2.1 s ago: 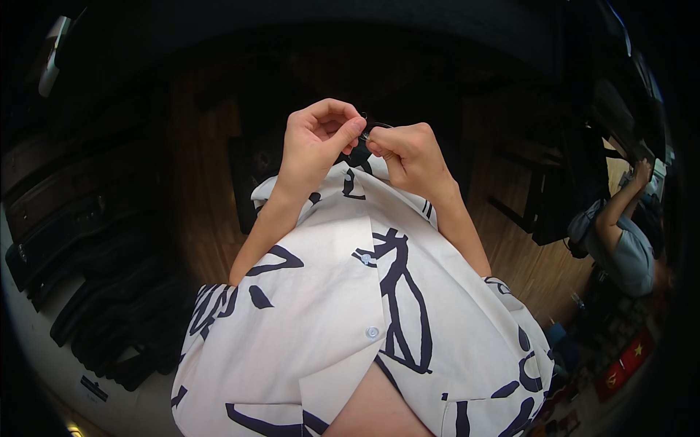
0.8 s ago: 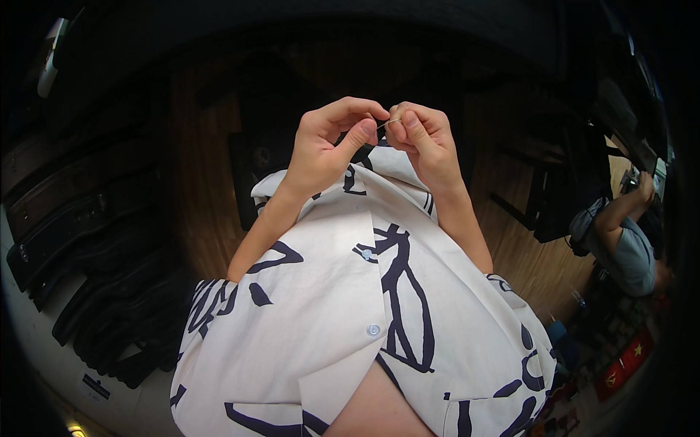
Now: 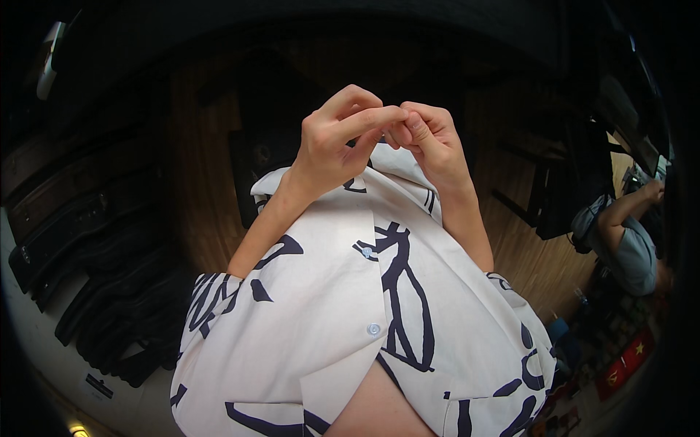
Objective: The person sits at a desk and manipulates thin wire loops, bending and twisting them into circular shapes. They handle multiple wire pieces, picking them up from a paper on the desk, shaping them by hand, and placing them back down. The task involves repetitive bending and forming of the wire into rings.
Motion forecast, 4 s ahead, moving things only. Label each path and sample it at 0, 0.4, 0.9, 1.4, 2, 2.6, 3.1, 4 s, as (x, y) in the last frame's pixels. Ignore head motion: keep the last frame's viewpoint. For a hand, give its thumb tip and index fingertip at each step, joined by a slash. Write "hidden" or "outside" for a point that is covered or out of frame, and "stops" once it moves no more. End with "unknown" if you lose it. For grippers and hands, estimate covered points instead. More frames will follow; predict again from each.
left hand: (384, 121)/(404, 114) (379, 124)/(395, 125) (380, 116)/(382, 111) (383, 114)/(383, 119) (385, 118)/(390, 103) (391, 121)/(392, 116) (385, 113)/(386, 114) (383, 112)/(388, 97)
right hand: (405, 115)/(398, 142) (391, 132)/(399, 159) (393, 116)/(399, 121) (392, 117)/(389, 117) (397, 117)/(390, 122) (407, 107)/(395, 121) (398, 111)/(391, 115) (402, 104)/(395, 104)

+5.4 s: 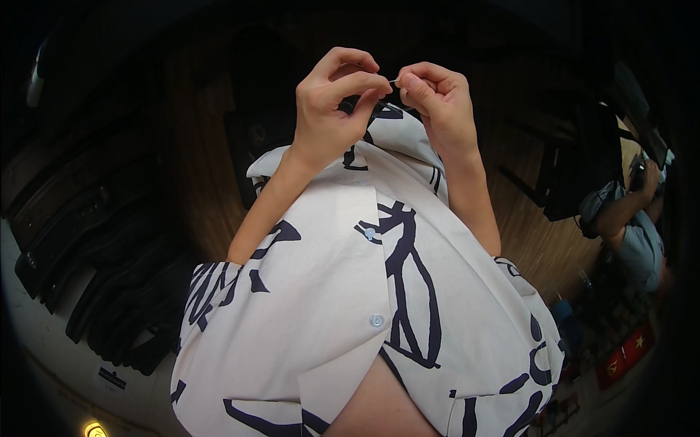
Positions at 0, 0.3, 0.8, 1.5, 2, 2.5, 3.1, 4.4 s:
thin silver wire coil: (393, 90) (390, 88) (386, 92) (380, 99) (384, 92) (386, 88) (369, 84) (368, 66)
left hand: (377, 91)/(385, 85) (389, 90)/(392, 76) (376, 91)/(379, 83) (371, 96)/(380, 93) (383, 105)/(385, 90) (382, 100)/(385, 87) (366, 81)/(368, 78) (354, 66)/(356, 46)
right hand: (403, 79)/(395, 79) (408, 73)/(395, 74) (393, 79)/(391, 74) (401, 82)/(385, 84) (404, 71)/(389, 72) (408, 71)/(390, 73) (396, 74)/(379, 76) (389, 74)/(389, 71)

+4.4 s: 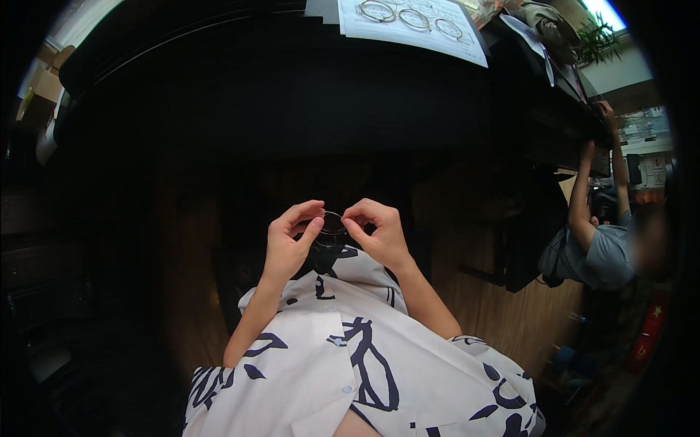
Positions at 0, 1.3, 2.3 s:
thin silver wire coil: (332, 223) outside outside
left hand: (323, 220)/(322, 203) (318, 88)/(317, 89) unknown
right hand: (347, 223)/(346, 220) outside unknown

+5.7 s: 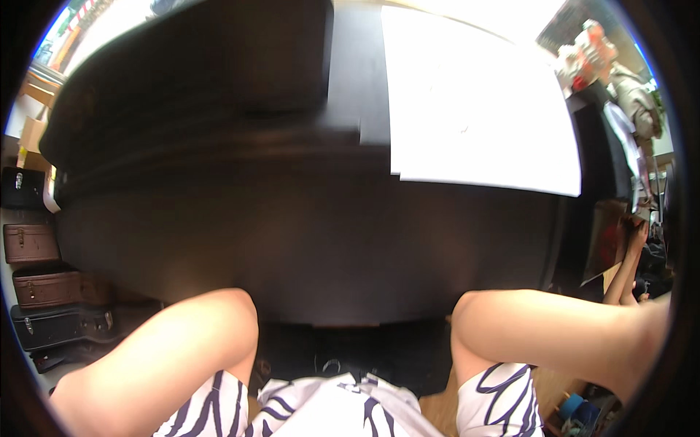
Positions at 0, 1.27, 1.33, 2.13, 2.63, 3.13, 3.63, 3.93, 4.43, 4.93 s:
thick bronze wire coil: hidden (413, 99) (441, 105) (427, 30) (434, 27) (471, 11) outside outside outside outside

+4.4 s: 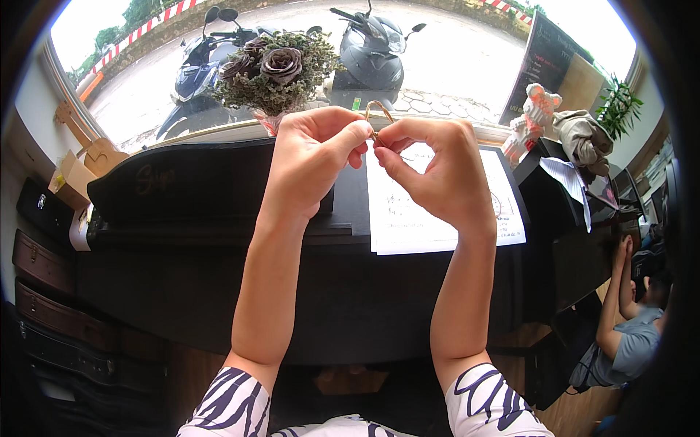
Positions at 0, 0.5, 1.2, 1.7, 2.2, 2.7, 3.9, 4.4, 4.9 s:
thick bronze wire coil: (380, 122) (383, 119) (390, 126) (392, 131) (388, 139) (407, 152) (438, 328) outside (370, 417)
left hand: (368, 124)/(373, 128) (371, 125)/(377, 130) (380, 138)/(378, 142) (376, 144)/(374, 157) (363, 144)/(361, 159) (373, 117)/(378, 133) (416, 318)/(443, 316) (351, 436)/(352, 429) (354, 433)/(356, 419)
right hand: (381, 151)/(381, 145) (390, 144)/(387, 138) (393, 160)/(396, 150) (402, 153)/(406, 152) (394, 165)/(401, 160) (408, 121)/(410, 132) (477, 288)/(453, 311) (390, 423)/(378, 430) (387, 398)/(378, 409)

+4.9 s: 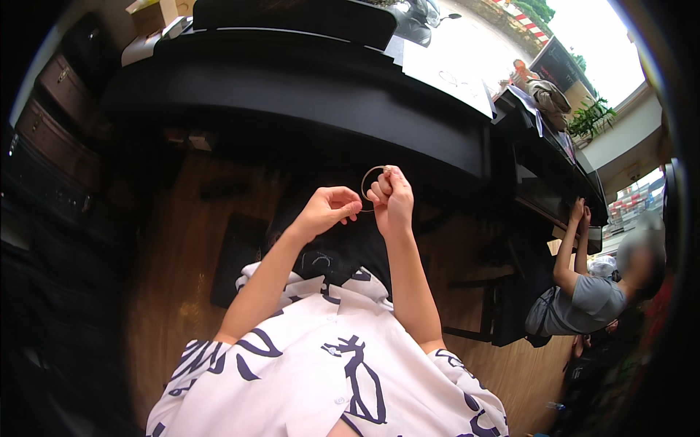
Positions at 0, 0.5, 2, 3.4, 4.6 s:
thick bronze wire coil: (376, 188) (351, 199) (348, 209) (345, 211) (339, 211)
left hand: (359, 206)/(360, 200) (345, 200)/(347, 204) (348, 222)/(347, 216) (334, 205)/(335, 209) (330, 215)/(334, 218)
right hand: (394, 165)/(387, 173) (365, 189)/(360, 195) (356, 212)/(354, 212) (358, 213)/(354, 217) (353, 215)/(347, 206)

